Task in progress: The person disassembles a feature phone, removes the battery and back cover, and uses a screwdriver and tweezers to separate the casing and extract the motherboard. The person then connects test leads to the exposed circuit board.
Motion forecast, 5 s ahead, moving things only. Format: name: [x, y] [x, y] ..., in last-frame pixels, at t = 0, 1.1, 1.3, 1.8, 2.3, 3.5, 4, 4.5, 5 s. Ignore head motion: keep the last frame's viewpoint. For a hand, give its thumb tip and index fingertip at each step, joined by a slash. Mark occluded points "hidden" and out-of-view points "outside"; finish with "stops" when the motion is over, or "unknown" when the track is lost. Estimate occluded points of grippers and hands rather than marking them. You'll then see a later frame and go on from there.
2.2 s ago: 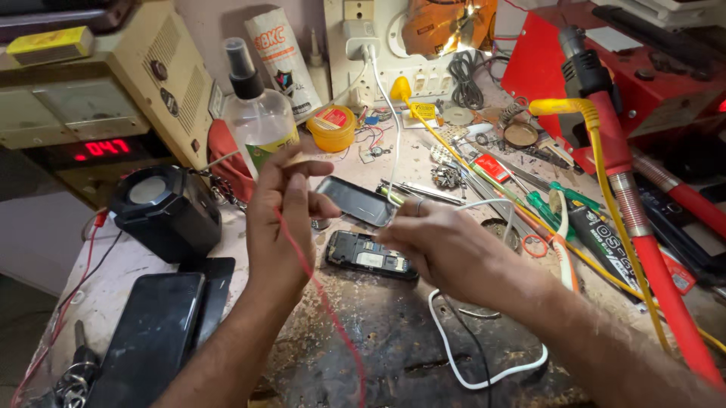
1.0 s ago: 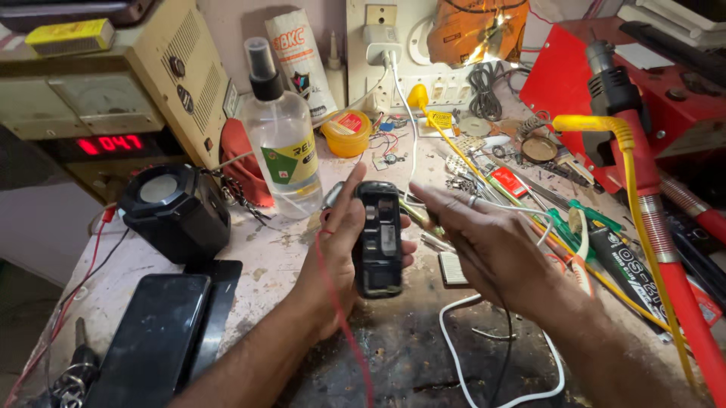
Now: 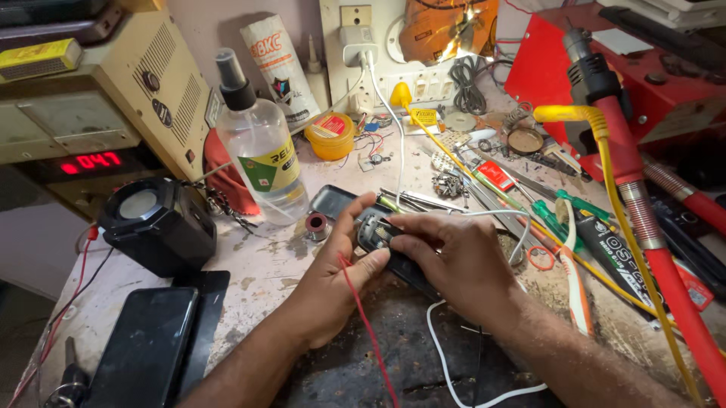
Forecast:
black feature phone: [395, 247] [377, 243] [375, 243] [374, 243] [375, 243] [370, 248] [382, 243] [405, 258] [398, 256]
red test lead: [369, 329] [392, 318] [391, 318] [392, 318] [395, 318] [418, 329] [446, 339] [428, 341] [418, 344]
black test lead: [479, 360] [477, 376] [476, 376] [475, 378] [476, 379] [478, 365] [473, 339] [473, 337] [477, 350]
left hand: [386, 252]/[377, 195] [382, 263]/[383, 215] [382, 264]/[383, 216] [381, 262]/[382, 214] [381, 262]/[384, 215] [388, 269]/[392, 216] [385, 264]/[386, 215] [387, 264]/[390, 224] [383, 265]/[382, 214]
right hand: [396, 242]/[394, 217] [390, 250]/[394, 244] [389, 250]/[393, 244] [388, 251]/[392, 246] [388, 251]/[391, 246] [371, 257]/[346, 232] [404, 269]/[400, 267] [413, 230]/[399, 214] [401, 239]/[398, 230]

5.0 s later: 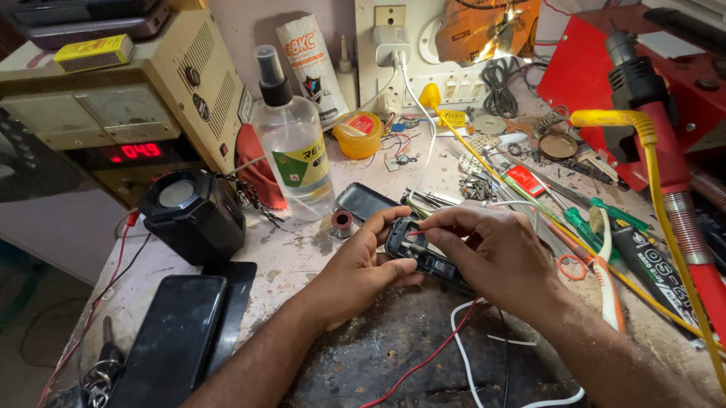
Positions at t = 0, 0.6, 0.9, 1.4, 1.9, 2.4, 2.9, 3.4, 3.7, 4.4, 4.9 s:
black feature phone: [427, 254] [416, 246] [411, 243] [411, 241] [411, 242] [411, 241] [410, 238] [409, 239] [408, 238] [415, 231] [415, 229]
red test lead: [445, 343] [462, 351] [462, 353] [451, 352] [450, 353] [454, 353] [456, 349] [454, 352] [455, 349] [458, 363] [456, 366]
black test lead: [506, 354] [507, 369] [507, 368] [505, 367] [506, 371] [507, 371] [511, 366] [507, 363] [507, 361] [492, 363] [489, 376]
left hand: [411, 262]/[412, 211] [409, 259]/[403, 208] [408, 258]/[407, 212] [411, 259]/[407, 216] [412, 257]/[405, 217] [412, 257]/[403, 219] [413, 256]/[406, 216] [411, 257]/[405, 220] [410, 257]/[403, 219] [404, 253]/[395, 209] [403, 252]/[394, 207]
right hand: [431, 237]/[428, 228] [425, 245]/[428, 241] [419, 246]/[420, 241] [419, 249]/[419, 242] [421, 249]/[421, 240] [421, 247]/[423, 240] [422, 245]/[424, 234] [421, 246]/[420, 239] [423, 243]/[423, 234] [422, 254]/[413, 236] [415, 257]/[417, 248]

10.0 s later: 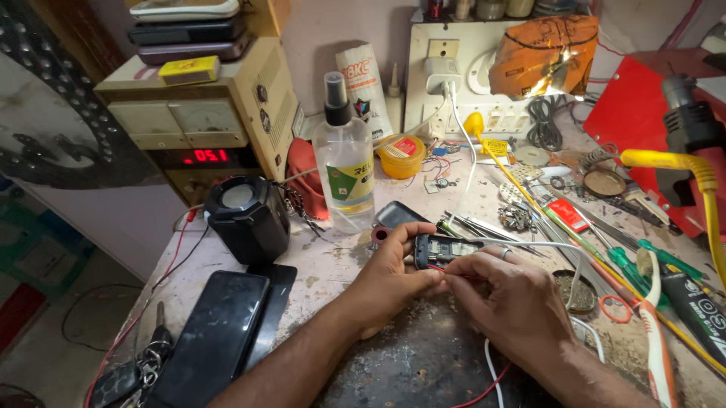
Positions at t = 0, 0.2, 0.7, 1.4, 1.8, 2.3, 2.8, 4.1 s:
black feature phone: [450, 252] [449, 251] [447, 252] [453, 259] [451, 257] [459, 261] [378, 241] [403, 272]
red test lead: [490, 389] [489, 389] [489, 390] [464, 384] [477, 384] [476, 383] outside hidden
black test lead: hidden hidden hidden [524, 386] [530, 394] [538, 405] outside hidden
left hand: [439, 274]/[435, 230] [440, 274]/[435, 231] [437, 276]/[432, 234] [441, 280]/[441, 233] [448, 281]/[450, 226] [449, 270]/[448, 223] [338, 193]/[379, 176] [393, 207]/[416, 221]
right hand: [448, 280]/[453, 271] [448, 280]/[453, 270] [445, 281]/[450, 273] [475, 268]/[466, 248] [464, 271]/[464, 257] [476, 261]/[477, 253] [441, 318]/[420, 301] [461, 363]/[458, 349]

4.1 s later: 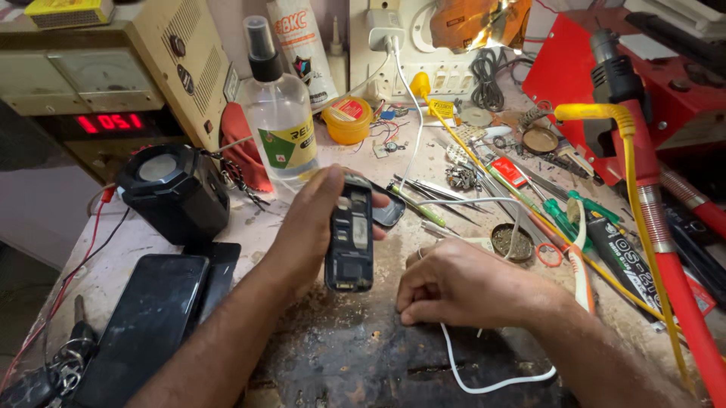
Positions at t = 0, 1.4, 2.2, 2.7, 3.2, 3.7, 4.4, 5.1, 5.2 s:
black feature phone: [349, 236] [390, 271] [388, 267] [383, 263] stops
green screwdriver: [422, 209] [422, 209] [420, 215] [418, 215] [420, 231] [421, 247] [428, 228] [420, 238] [416, 239]
left hand: [333, 167]/[360, 182] [394, 262]/[393, 237] [402, 300]/[398, 242] [395, 291]/[393, 244] stops
right hand: [411, 319]/[408, 306] [450, 212]/[447, 204] [431, 232]/[422, 183] [415, 251]/[413, 183] [405, 257]/[413, 201] [417, 268]/[420, 228] [412, 255]/[414, 202] [410, 265]/[418, 199] [417, 259]/[421, 199]

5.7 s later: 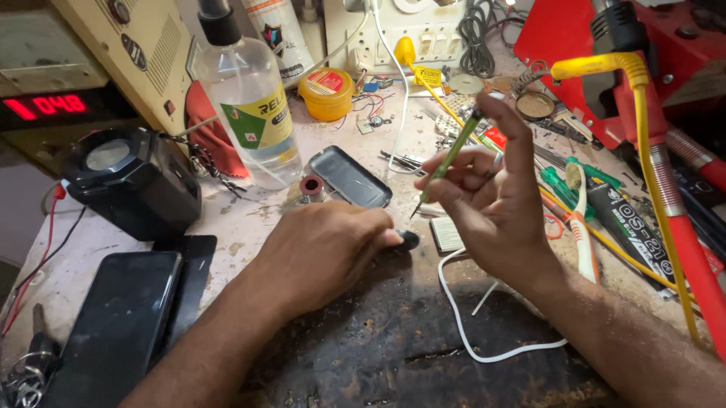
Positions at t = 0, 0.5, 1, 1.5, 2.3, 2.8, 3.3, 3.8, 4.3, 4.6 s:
black feature phone: [397, 241] [382, 255] [344, 182] [328, 169] [374, 192] [328, 240] [369, 260] stops
green screwdriver: [449, 158] [452, 156] [422, 177] [406, 216] [424, 205] [422, 218] [440, 182] [432, 189] [413, 208] [398, 213]
left hand: [396, 235]/[377, 237] [385, 225]/[368, 233] [355, 184]/[344, 175] [351, 178]/[334, 155] [356, 180]/[353, 130] [338, 220]/[358, 196] [383, 302]/[375, 235] [385, 305]/[382, 234] [382, 303]/[387, 236] [381, 297]/[381, 237]
right hand: [432, 188]/[479, 105] [432, 185]/[486, 98] [431, 208]/[412, 158] [403, 219]/[396, 210] [411, 223]/[396, 190] [404, 231]/[406, 219] [431, 196]/[433, 162] [425, 210]/[465, 162] [392, 238]/[441, 191] [401, 230]/[423, 189]

